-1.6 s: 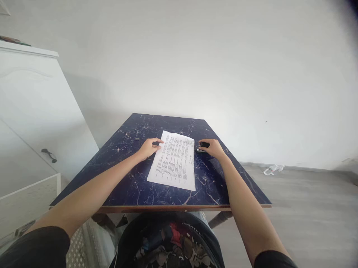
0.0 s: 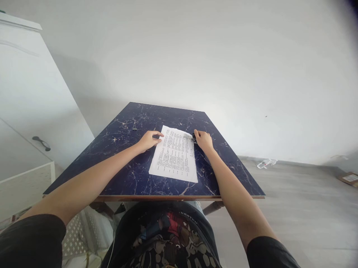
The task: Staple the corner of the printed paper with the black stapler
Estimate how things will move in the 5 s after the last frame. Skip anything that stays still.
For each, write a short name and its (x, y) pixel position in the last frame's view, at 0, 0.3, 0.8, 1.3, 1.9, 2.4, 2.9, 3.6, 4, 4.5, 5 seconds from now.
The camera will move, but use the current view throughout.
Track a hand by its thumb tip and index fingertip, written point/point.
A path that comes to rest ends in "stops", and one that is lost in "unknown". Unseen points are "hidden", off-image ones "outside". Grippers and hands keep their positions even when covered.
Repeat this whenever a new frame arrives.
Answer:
black stapler: (196, 138) (195, 137) (195, 138) (194, 138) (199, 141) (198, 137) (201, 137) (180, 141) stops
left hand: (161, 141)/(164, 137) (162, 141)/(164, 138) (162, 141)/(164, 138) (161, 141)/(164, 138) (161, 142)/(164, 137) (158, 141)/(161, 139) (168, 153)/(172, 147) (169, 149)/(169, 140) (167, 148)/(169, 143) (167, 148)/(168, 142) (165, 146)/(166, 142)
right hand: (195, 130)/(196, 139) (195, 131)/(195, 138) (194, 131)/(194, 139) (193, 132)/(193, 139) (191, 136)/(191, 140) (200, 131)/(198, 138) (197, 140)/(200, 134) (180, 145)/(178, 139) (188, 137)/(186, 139) (187, 139)/(185, 140) (183, 148)/(184, 143)

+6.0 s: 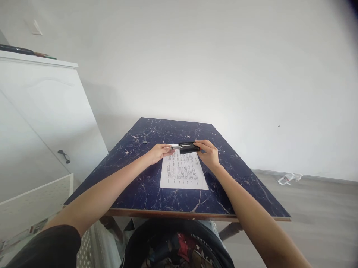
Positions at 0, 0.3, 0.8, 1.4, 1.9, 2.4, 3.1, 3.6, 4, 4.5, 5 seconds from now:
black stapler: (188, 147) (190, 144) (184, 155) stops
small strip of staples: hidden hidden hidden hidden hidden (165, 145) (170, 154) (171, 155) hidden hidden hidden
left hand: (172, 149)/(172, 148) (170, 142)/(169, 143) (179, 151)/(174, 148) (169, 140)/(170, 143) (143, 143)/(147, 144) (167, 145)/(165, 146) (170, 156)/(170, 154) (170, 157)/(170, 156) (166, 155)/(168, 153) (174, 156)/(176, 150) (162, 145)/(162, 142)
right hand: (199, 148)/(192, 145) (195, 148)/(195, 144) (187, 156)/(189, 150) (193, 147)/(191, 146) (218, 149)/(218, 146) (218, 151)/(215, 148) (217, 151)/(214, 148) (217, 151)/(214, 149) (196, 156)/(193, 150) (191, 160)/(189, 150) (192, 161)/(189, 154)

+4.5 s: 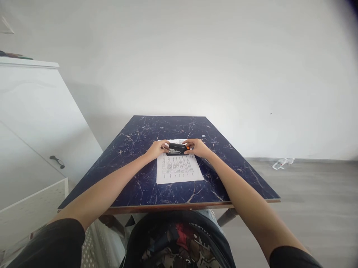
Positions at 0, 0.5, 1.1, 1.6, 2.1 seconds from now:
printed paper sheets: (178, 162) (178, 162) (178, 162) (186, 162) (209, 162)
black stapler: (178, 149) (179, 149) (178, 149) (186, 150) (208, 150)
left hand: (168, 151)/(170, 146) (155, 142)/(156, 139) (150, 143)/(145, 139) stops
right hand: (185, 154)/(182, 144) (186, 155)/(183, 148) (183, 153)/(180, 144) (191, 156)/(189, 151) (211, 157)/(208, 146)

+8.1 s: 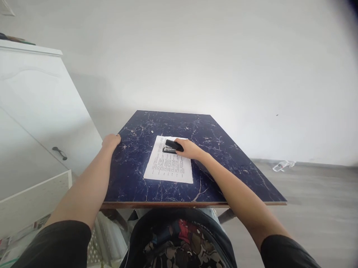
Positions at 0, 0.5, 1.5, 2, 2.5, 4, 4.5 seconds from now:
printed paper sheets: (170, 159) (173, 161) (176, 164) stops
black stapler: (173, 147) (178, 144) (198, 141) (196, 141) (192, 143) (193, 143) (204, 142)
left hand: (122, 134)/(117, 137) (167, 141)/(170, 139) (168, 145)/(172, 141) (169, 146)/(173, 142) (169, 146)/(173, 142) (169, 147)/(173, 142) (170, 147)/(172, 145)
right hand: (178, 151)/(175, 146) (178, 147)/(175, 139) (198, 143)/(193, 138) (192, 144)/(189, 139) (189, 137)/(190, 143) (191, 136)/(192, 142) (204, 132)/(205, 140)

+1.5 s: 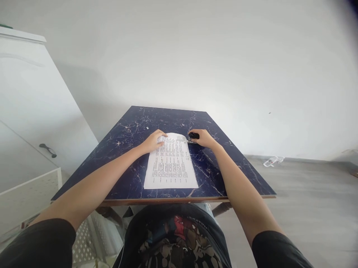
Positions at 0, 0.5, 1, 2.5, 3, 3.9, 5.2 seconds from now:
black stapler: (194, 138) (192, 138) (189, 139) (189, 139) (200, 138) (178, 141) (180, 141)
left hand: (164, 142)/(168, 137) (164, 143)/(169, 138) (165, 142)/(168, 138) (165, 143)/(169, 139) (165, 143)/(167, 142) (172, 153)/(172, 138) (169, 151)/(169, 137)
right hand: (193, 139)/(188, 135) (187, 140)/(185, 136) (185, 133)/(186, 139) (187, 133)/(188, 139) (199, 129)/(200, 136) (179, 144)/(178, 140) (188, 139)/(183, 138)

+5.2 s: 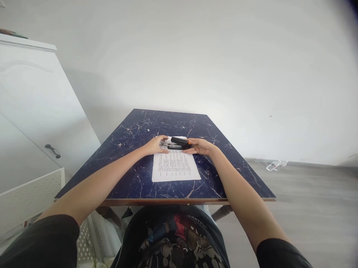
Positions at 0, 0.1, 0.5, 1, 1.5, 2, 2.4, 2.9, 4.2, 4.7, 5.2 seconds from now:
black stapler: (180, 143) (179, 143) (179, 134) (174, 132) (175, 141) (178, 144) stops
left hand: (169, 153)/(169, 139) (169, 153)/(169, 139) (160, 128)/(164, 131) (162, 132)/(165, 134) (158, 128)/(159, 126) (172, 142)/(169, 146) (174, 146)/(168, 153) (146, 126)/(144, 133) (146, 135)/(149, 132) (148, 129)/(150, 127) (163, 136)/(162, 139)
right hand: (187, 141)/(183, 141) (185, 143)/(182, 142) (184, 138)/(185, 131) (180, 139)/(179, 137) (183, 137)/(183, 136) (182, 139)/(181, 134) (175, 149)/(171, 142) (191, 131)/(191, 129) (205, 140)/(202, 138) stops

